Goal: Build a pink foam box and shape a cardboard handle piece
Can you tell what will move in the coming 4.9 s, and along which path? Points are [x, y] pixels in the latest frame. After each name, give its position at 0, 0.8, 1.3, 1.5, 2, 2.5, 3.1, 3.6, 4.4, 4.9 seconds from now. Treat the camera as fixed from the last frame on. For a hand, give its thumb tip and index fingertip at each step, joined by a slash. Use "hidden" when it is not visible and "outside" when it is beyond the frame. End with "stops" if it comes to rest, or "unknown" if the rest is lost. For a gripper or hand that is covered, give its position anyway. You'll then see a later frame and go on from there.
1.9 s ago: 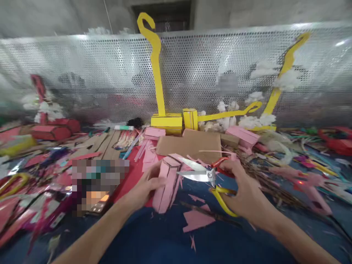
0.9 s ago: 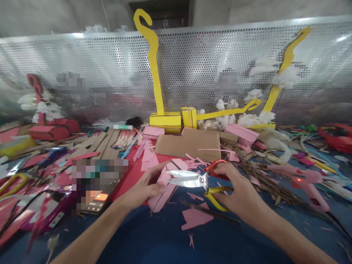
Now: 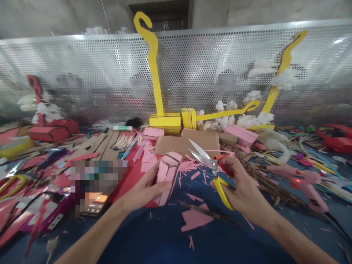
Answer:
pink foam box: [167, 176] [154, 170] [154, 170] [155, 169] [155, 170] [156, 169] [156, 167] [157, 168] [157, 165] [164, 183]
scissors with red and yellow handles: [215, 168] [199, 187] [199, 185] [198, 184] [198, 185] [199, 184] [198, 183] [198, 183] [224, 156] [220, 162]
left hand: [170, 184]/[172, 163] [169, 174]/[146, 159] [167, 173]/[143, 161] [166, 172]/[144, 162] [163, 169]/[147, 161] [166, 170]/[147, 160] [171, 173]/[149, 157] [175, 175]/[152, 158] [166, 170]/[155, 151] [165, 166]/[173, 171]
right hand: [213, 179]/[218, 165] [204, 201]/[202, 184] [207, 200]/[203, 187] [207, 199]/[205, 188] [204, 197]/[206, 189] [207, 198]/[208, 191] [202, 196]/[207, 190] [201, 196]/[206, 189] [220, 166]/[226, 155] [223, 167]/[225, 157]

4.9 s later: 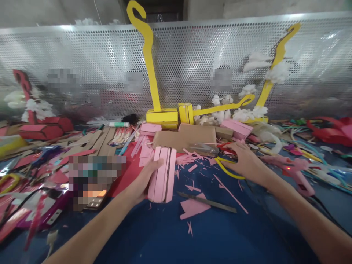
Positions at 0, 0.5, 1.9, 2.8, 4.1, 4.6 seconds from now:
scissors with red and yellow handles: [217, 154] [204, 166] stops
pink hot glue gun: [291, 168] [291, 168] [291, 168] [295, 159] hidden [213, 148]
left hand: [163, 158]/[171, 163] [168, 161]/[173, 165] [171, 164]/[173, 167] stops
right hand: [219, 159]/[221, 149] [219, 157]/[214, 145] [226, 165]/[224, 159] [292, 169]/[301, 175] unknown

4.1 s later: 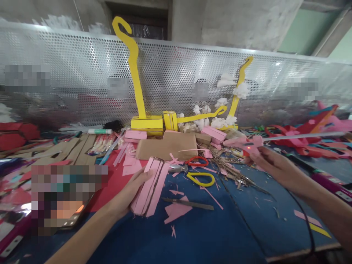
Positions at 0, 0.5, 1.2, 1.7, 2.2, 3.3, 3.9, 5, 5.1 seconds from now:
pink hot glue gun: hidden [189, 153] [195, 163] [195, 163] [194, 163] [195, 162] [197, 161] [196, 165] [196, 165]
left hand: [155, 171]/[156, 170] [155, 170]/[154, 168] [158, 178]/[158, 159] [159, 180]/[159, 157] [159, 180]/[159, 161] [157, 179]/[156, 157] [158, 179]/[155, 156] [161, 180]/[160, 160] [161, 180]/[160, 160]

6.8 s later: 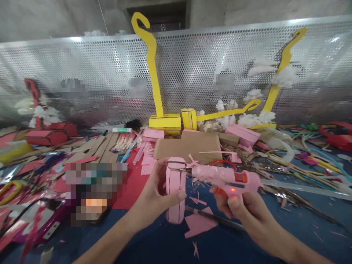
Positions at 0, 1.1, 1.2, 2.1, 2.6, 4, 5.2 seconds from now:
right hand: [228, 195]/[232, 217] [223, 193]/[229, 215] [222, 193]/[229, 215] [225, 192]/[232, 213] [225, 192]/[230, 212] [226, 193]/[228, 209] [227, 191]/[229, 215]

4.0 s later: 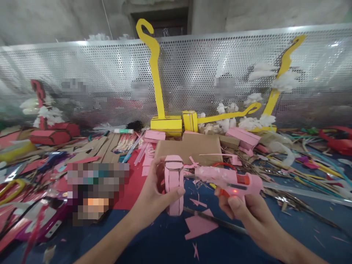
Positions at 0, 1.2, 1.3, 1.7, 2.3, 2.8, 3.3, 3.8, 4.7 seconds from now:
pink foam box: [174, 183] [177, 185] [177, 185] [177, 186] [176, 187] [176, 188] [178, 191] stops
pink hot glue gun: [232, 183] [228, 181] [226, 179] [224, 178] [228, 174] [224, 177] [221, 177] [221, 178] [223, 180]
left hand: [182, 188]/[170, 159] [185, 193]/[171, 161] [185, 194]/[172, 161] [185, 194]/[173, 161] [185, 194]/[175, 163] [185, 196]/[176, 164] stops
right hand: [227, 195]/[229, 211] [227, 193]/[229, 217] [227, 190]/[230, 218] [225, 189]/[227, 217] [230, 181]/[233, 214] [227, 185]/[233, 220] [222, 185]/[228, 220] [223, 187]/[228, 222] [222, 193]/[224, 220]

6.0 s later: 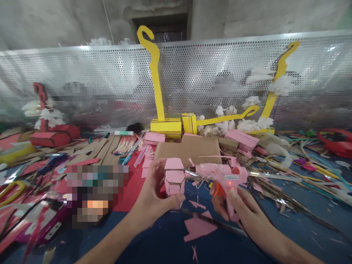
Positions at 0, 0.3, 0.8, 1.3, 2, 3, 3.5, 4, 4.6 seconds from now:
pink foam box: [174, 181] [174, 180] [167, 173] [168, 173] [169, 173] [165, 170] stops
pink hot glue gun: [226, 177] [230, 181] [222, 186] [221, 184] [222, 179] [222, 175] [222, 179] [221, 175] [222, 175]
left hand: [183, 198]/[167, 162] [184, 203]/[164, 164] [173, 187]/[160, 160] [173, 184]/[162, 159] [174, 184]/[162, 160] [173, 180]/[160, 159] stops
right hand: [226, 187]/[223, 214] [230, 192]/[227, 218] [222, 200]/[223, 220] [221, 196]/[223, 218] [221, 191]/[225, 215] [220, 185]/[226, 210] [222, 188]/[227, 213] [221, 187]/[224, 209] [223, 185]/[224, 210]

